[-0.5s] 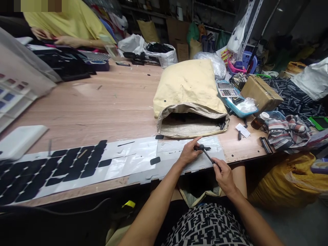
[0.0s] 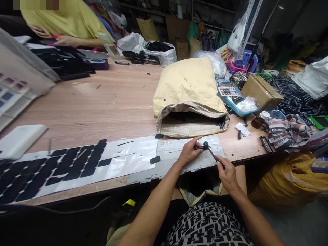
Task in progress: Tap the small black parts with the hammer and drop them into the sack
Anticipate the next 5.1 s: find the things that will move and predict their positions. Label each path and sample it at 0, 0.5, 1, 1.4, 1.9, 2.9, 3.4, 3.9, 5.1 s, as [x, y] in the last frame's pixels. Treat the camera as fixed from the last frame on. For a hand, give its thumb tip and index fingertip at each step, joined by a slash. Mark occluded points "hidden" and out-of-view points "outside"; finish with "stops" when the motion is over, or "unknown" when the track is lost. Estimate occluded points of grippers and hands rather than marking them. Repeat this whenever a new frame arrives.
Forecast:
small metal hammer: [213, 155] [222, 143] [222, 143] [222, 143] [222, 143] [223, 143] [214, 157] [211, 159] [219, 143]
small black part: [202, 148] [202, 148] [211, 178] hidden hidden hidden hidden hidden hidden
left hand: [201, 150]/[203, 137] [201, 150]/[203, 140] [208, 178]/[213, 172] [203, 159]/[205, 154] [186, 122]/[184, 121] [201, 153]/[203, 148] [201, 153]/[202, 140] [200, 153]/[202, 138] [202, 155]/[204, 148]
right hand: [219, 162]/[215, 156] [227, 149]/[225, 144] [227, 150]/[225, 144] [227, 150]/[226, 144] [227, 149]/[225, 144] [228, 150]/[225, 143] [219, 164]/[215, 159] [218, 166]/[213, 161] [225, 151]/[222, 145]

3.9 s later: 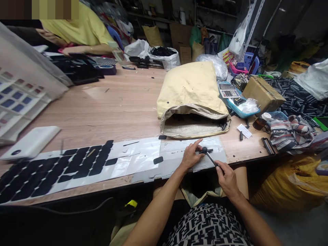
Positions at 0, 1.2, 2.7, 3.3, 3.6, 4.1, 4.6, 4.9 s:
small metal hammer: [212, 160] [221, 144] [221, 146] [222, 145] [217, 154] [213, 160] [219, 152] [222, 143]
small black part: hidden hidden [201, 144] [203, 152] stops
left hand: [202, 153]/[203, 139] [204, 156]/[206, 149] [202, 145]/[203, 142] [203, 153]/[205, 143] [202, 152]/[204, 141] [202, 152]/[204, 140] [202, 152]/[204, 141] [203, 153]/[205, 144]
right hand: [219, 167]/[214, 161] [226, 151]/[224, 146] [225, 152]/[224, 147] [227, 152]/[224, 146] [223, 160]/[219, 155] [220, 166]/[215, 160] [225, 160]/[220, 154] [227, 148]/[224, 144]

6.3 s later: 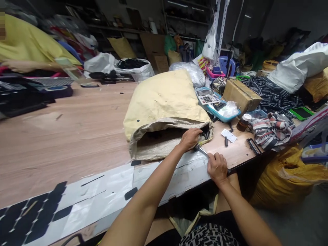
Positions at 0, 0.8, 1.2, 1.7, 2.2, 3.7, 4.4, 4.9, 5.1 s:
small metal hammer: [206, 154] [205, 154] [206, 153] [206, 153] [200, 165] [207, 149] stops
small black part: [202, 134] [188, 160] [185, 167] [189, 165] [189, 165] [188, 165] [187, 183] hidden hidden
left hand: [198, 135]/[203, 134] [188, 162]/[194, 151] [185, 169]/[186, 159] [187, 168]/[188, 158] [187, 168]/[185, 151] [188, 169]/[189, 161] [193, 187]/[194, 179] [164, 135]/[161, 135] [164, 136]/[160, 135]
right hand: [210, 160]/[208, 154] [211, 160]/[209, 154] [211, 159]/[209, 153] [211, 159]/[209, 153] [208, 170]/[203, 164] [213, 155]/[210, 149] stops

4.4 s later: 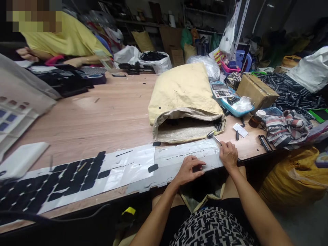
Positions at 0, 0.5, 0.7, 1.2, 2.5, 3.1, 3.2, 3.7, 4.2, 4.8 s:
small metal hammer: [218, 142] [217, 142] [217, 143] [217, 143] [218, 142] [209, 161] [211, 159] [217, 148] [218, 141] [218, 142]
left hand: [204, 172]/[205, 165] [180, 124]/[177, 123] [179, 125]/[176, 125] [181, 130]/[177, 128] [200, 156]/[199, 145] [199, 155]/[197, 140] [199, 155]/[197, 140] [199, 155]/[198, 142] [198, 152]/[200, 146] [207, 179]/[211, 178]
right hand: [223, 147]/[221, 142] [222, 148]/[220, 143] [222, 149]/[220, 143] [222, 149]/[220, 144] [224, 148]/[221, 142] [217, 167]/[212, 162] [218, 166]/[213, 161] [223, 154]/[220, 149] [223, 146]/[221, 142] [223, 147]/[221, 143]

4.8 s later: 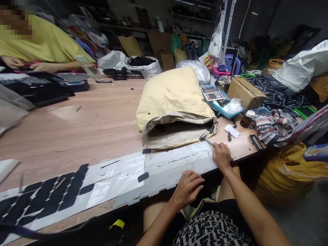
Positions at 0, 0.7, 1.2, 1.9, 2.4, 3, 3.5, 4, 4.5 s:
small metal hammer: [211, 143] [210, 147] [209, 145] [210, 145] [209, 149] [201, 162] [207, 158] [211, 144] [211, 145]
small black part: hidden [211, 127] [197, 140] [194, 153] [195, 153] [195, 153] [194, 153] [195, 153] [203, 181]
left hand: [201, 182]/[205, 180] [211, 132]/[211, 130] [194, 144]/[193, 142] [192, 157]/[192, 146] [192, 156]/[192, 144] [192, 156]/[191, 143] [192, 156]/[193, 147] [193, 156]/[194, 151] [200, 181]/[204, 178]
right hand: [216, 149]/[214, 144] [215, 150]/[212, 146] [215, 150]/[212, 146] [215, 148]/[213, 145] [214, 154]/[211, 150] [209, 167]/[204, 163] [213, 163]/[209, 159] [217, 148]/[215, 144] [217, 149]/[214, 145]

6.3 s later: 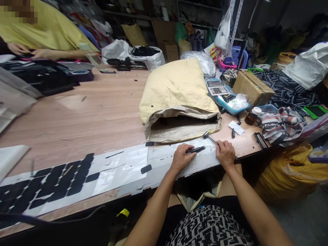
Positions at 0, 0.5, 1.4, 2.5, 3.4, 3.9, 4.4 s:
small metal hammer: [215, 141] [215, 141] [208, 156] [216, 139] stops
small black part: [196, 150] [197, 149] [196, 149] [198, 149] [204, 178] hidden hidden
left hand: [194, 152]/[194, 149] [196, 151]/[196, 149] [196, 151]/[196, 149] [195, 151]/[196, 149] [198, 178]/[200, 176] [181, 136]/[179, 135] [169, 124]/[168, 123]
right hand: [219, 146]/[217, 142] [219, 146]/[218, 142] [214, 161]/[210, 156] [221, 145]/[219, 141] [219, 141]/[219, 137] stops

